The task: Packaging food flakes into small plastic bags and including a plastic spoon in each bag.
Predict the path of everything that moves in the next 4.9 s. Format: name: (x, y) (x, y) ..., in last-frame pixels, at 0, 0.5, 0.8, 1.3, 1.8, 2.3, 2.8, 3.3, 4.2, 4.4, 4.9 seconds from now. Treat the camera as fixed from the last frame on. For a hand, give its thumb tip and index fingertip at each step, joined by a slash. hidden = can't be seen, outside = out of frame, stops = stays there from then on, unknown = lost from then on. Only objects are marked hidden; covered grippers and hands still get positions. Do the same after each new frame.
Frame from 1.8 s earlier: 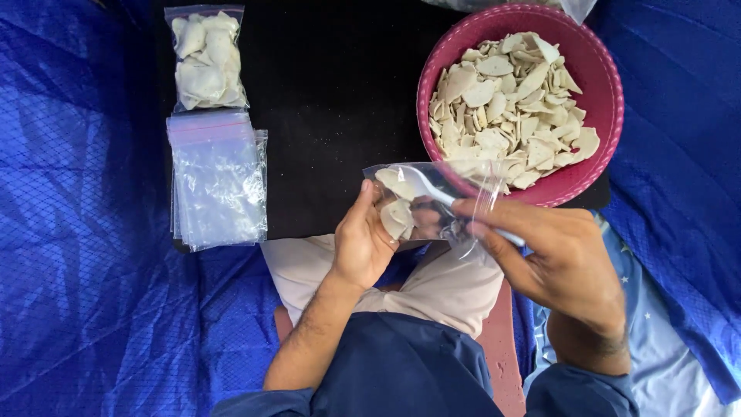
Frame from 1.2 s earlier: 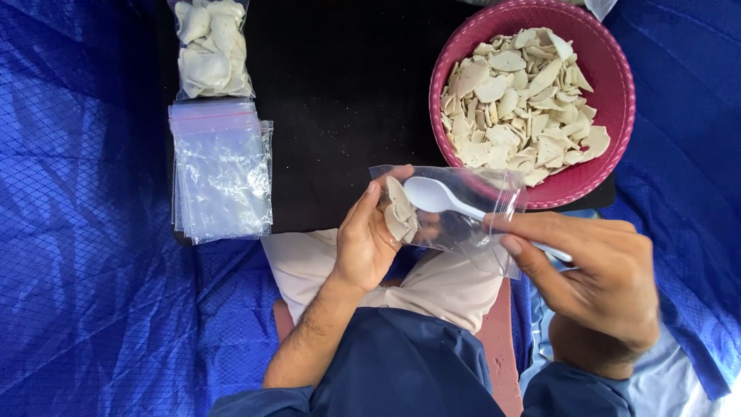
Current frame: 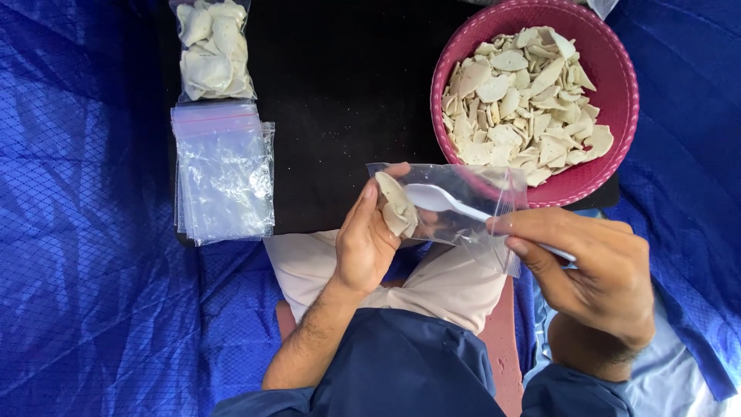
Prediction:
white plastic spoon: (484, 218) (479, 219) (486, 215) (473, 214) (506, 195) (496, 183) (602, 165) (625, 155) (604, 114) (603, 113) (594, 117)
clear zip bag with a few flakes: (446, 210) (446, 208) (444, 205) (439, 204) (447, 192) (420, 169) (407, 140) (423, 150) (434, 157) stops
left hand: (370, 188)/(406, 167) (371, 188)/(406, 166) (369, 189)/(401, 164) (370, 191)/(401, 162) (396, 201)/(407, 163) (379, 174)/(376, 140) (416, 205)/(362, 98) (425, 224)/(444, 94) (442, 220)/(451, 87) stops
right hand: (508, 244)/(504, 228) (505, 243)/(501, 228) (510, 235)/(504, 221) (496, 234)/(489, 223) (541, 210)/(530, 194) (529, 201)/(518, 183) (636, 186)/(629, 165) (648, 170)/(648, 155) (626, 127)/(617, 111) (634, 127)/(619, 112) (619, 134)/(609, 120)

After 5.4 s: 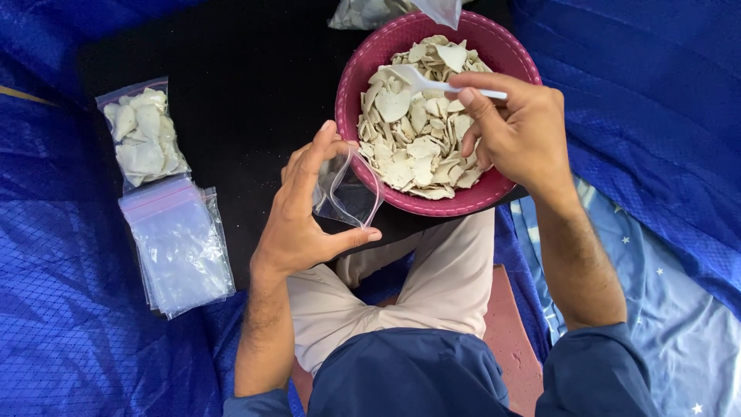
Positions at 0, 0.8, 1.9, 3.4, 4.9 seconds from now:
white plastic spoon: (445, 87) (440, 73) (434, 80) (381, 188) (382, 238)
clear zip bag with a few flakes: (345, 188) (342, 188) (343, 189) (347, 197) (377, 219)
left hand: (380, 237)/(330, 127) (375, 238)/(327, 131) (378, 240)/(328, 132) (391, 250)/(287, 145) (313, 215)/(344, 191)
right hand: (462, 95)/(455, 85) (465, 76)/(455, 66) (453, 76)/(443, 74) (416, 194)/(401, 183) (410, 258)/(397, 241)

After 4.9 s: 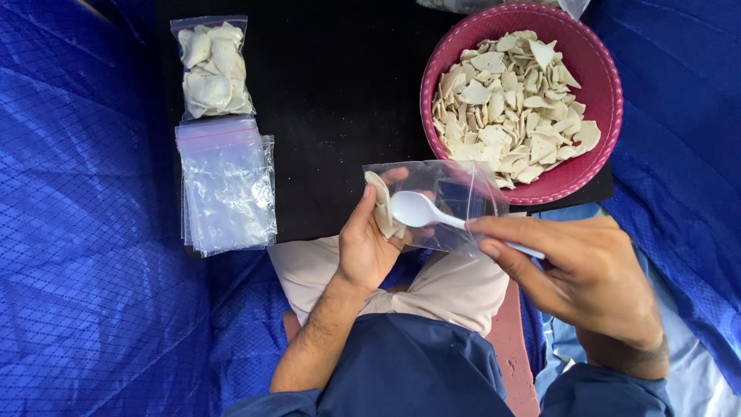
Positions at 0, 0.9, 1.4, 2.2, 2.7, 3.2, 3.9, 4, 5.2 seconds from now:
white plastic spoon: (463, 225) (463, 227) (472, 226) (476, 230) (484, 207) stops
clear zip bag with a few flakes: (432, 206) (427, 210) (429, 208) (437, 217) (442, 208) (443, 205) (443, 201) (443, 200) (449, 210)
left hand: (367, 189)/(402, 171) (408, 225)/(402, 172) (379, 205)/(397, 171) (359, 189)/(407, 175) (391, 203)/(399, 187) (396, 211)/(389, 163) (400, 223)/(400, 175) (400, 218)/(402, 172) (375, 192)/(411, 168)
right hand: (488, 251)/(481, 230) (491, 257)/(480, 233) (505, 258)/(493, 231) (516, 262)/(501, 241) (518, 232)/(514, 210) (511, 233)/(506, 208) (517, 226)/(516, 203) stops

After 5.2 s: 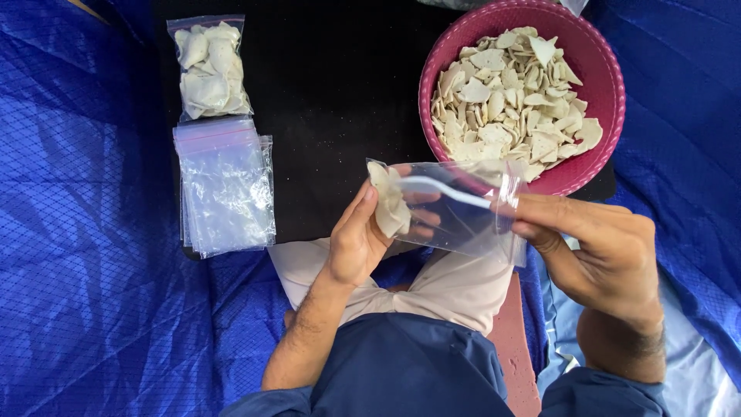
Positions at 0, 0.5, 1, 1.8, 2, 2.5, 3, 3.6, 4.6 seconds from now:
white plastic spoon: (479, 202) (461, 206) (470, 217) (470, 204) (471, 206) (474, 196) (464, 202) (481, 187) (444, 200)
clear zip bag with a few flakes: (446, 208) (451, 212) (444, 210) (442, 207) (431, 207) (423, 190) (429, 195) (438, 179) (406, 200)
left hand: (371, 190)/(408, 166) (381, 196)/(413, 171) (372, 190)/(406, 167) (405, 228)/(409, 182) (398, 216)/(400, 188) (374, 177)/(373, 163) (375, 171)/(377, 173) (356, 166)/(396, 153) (349, 170)/(369, 153)
right hand: (515, 230)/(512, 206) (500, 237)/(488, 215) (513, 250)/(489, 229) (508, 241)/(494, 217) (508, 240)/(496, 211) (505, 224)/(500, 197) (475, 209)/(476, 201) (488, 202)/(497, 187) (470, 214)/(445, 202)

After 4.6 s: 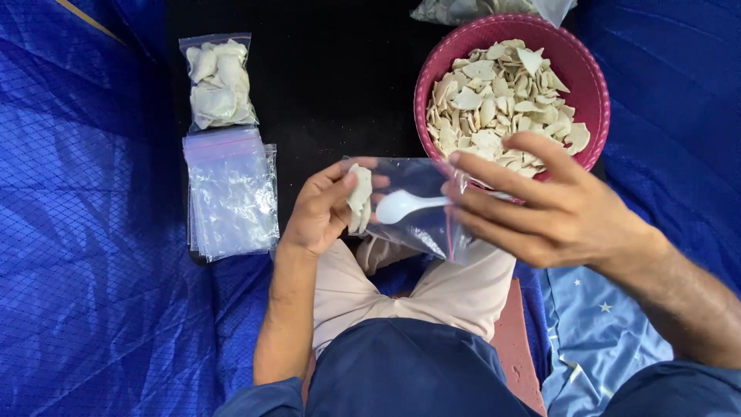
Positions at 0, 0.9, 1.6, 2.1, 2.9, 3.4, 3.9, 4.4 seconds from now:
white plastic spoon: (442, 200) (450, 164) (456, 146) (460, 141) (459, 144) (460, 150) (451, 149) (480, 179)
clear zip bag with a few flakes: (408, 205) (416, 181) (423, 168) (413, 164) (417, 164) (413, 166) (414, 171) (419, 174)
left hand: (353, 177)/(371, 162) (354, 163)/(369, 154) (363, 163)/(364, 151) (387, 189)/(388, 170) (345, 159)/(390, 153) (355, 160)/(384, 156) (356, 152)/(396, 145) (354, 155)/(387, 139)
right hand: (467, 212)/(443, 202) (472, 166)/(456, 167) (475, 145)/(466, 148) (476, 147)/(471, 146) (479, 152)/(474, 151) (482, 153)/(471, 155) (486, 164)/(466, 149) (505, 184)/(495, 189)

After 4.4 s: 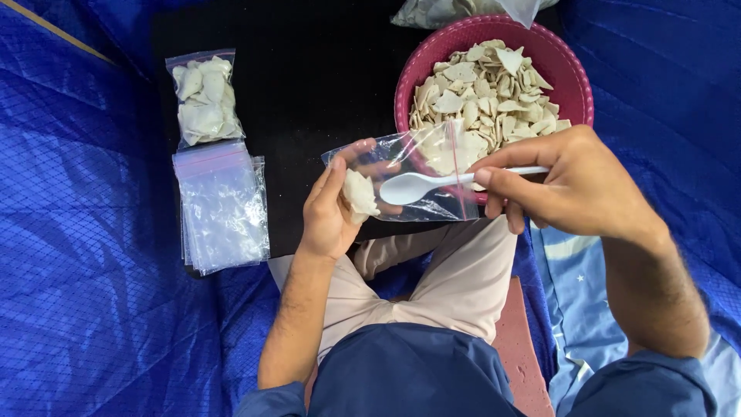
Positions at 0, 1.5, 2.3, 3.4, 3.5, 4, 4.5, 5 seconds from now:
white plastic spoon: (461, 178) (425, 186) (444, 174) (475, 147) (484, 140) (469, 160) (494, 133) (495, 145)
clear zip bag with a few flakes: (404, 176) (388, 175) (404, 186) (398, 169) (393, 163) (386, 166) (401, 172) (406, 170)
left hand: (338, 161)/(371, 143) (325, 166)/(361, 145) (348, 173)/(384, 158) (390, 220)/(392, 170) (389, 204)/(378, 181) (381, 189)/(365, 166) (388, 204)/(369, 185) (352, 175)/(383, 169)
right hand: (485, 183)/(477, 188) (457, 182)/(437, 196) (474, 191)/(459, 185) (501, 153)/(494, 132) (503, 146)/(499, 131) (463, 172)/(471, 161) (485, 143)/(497, 123) (488, 153)/(491, 144)

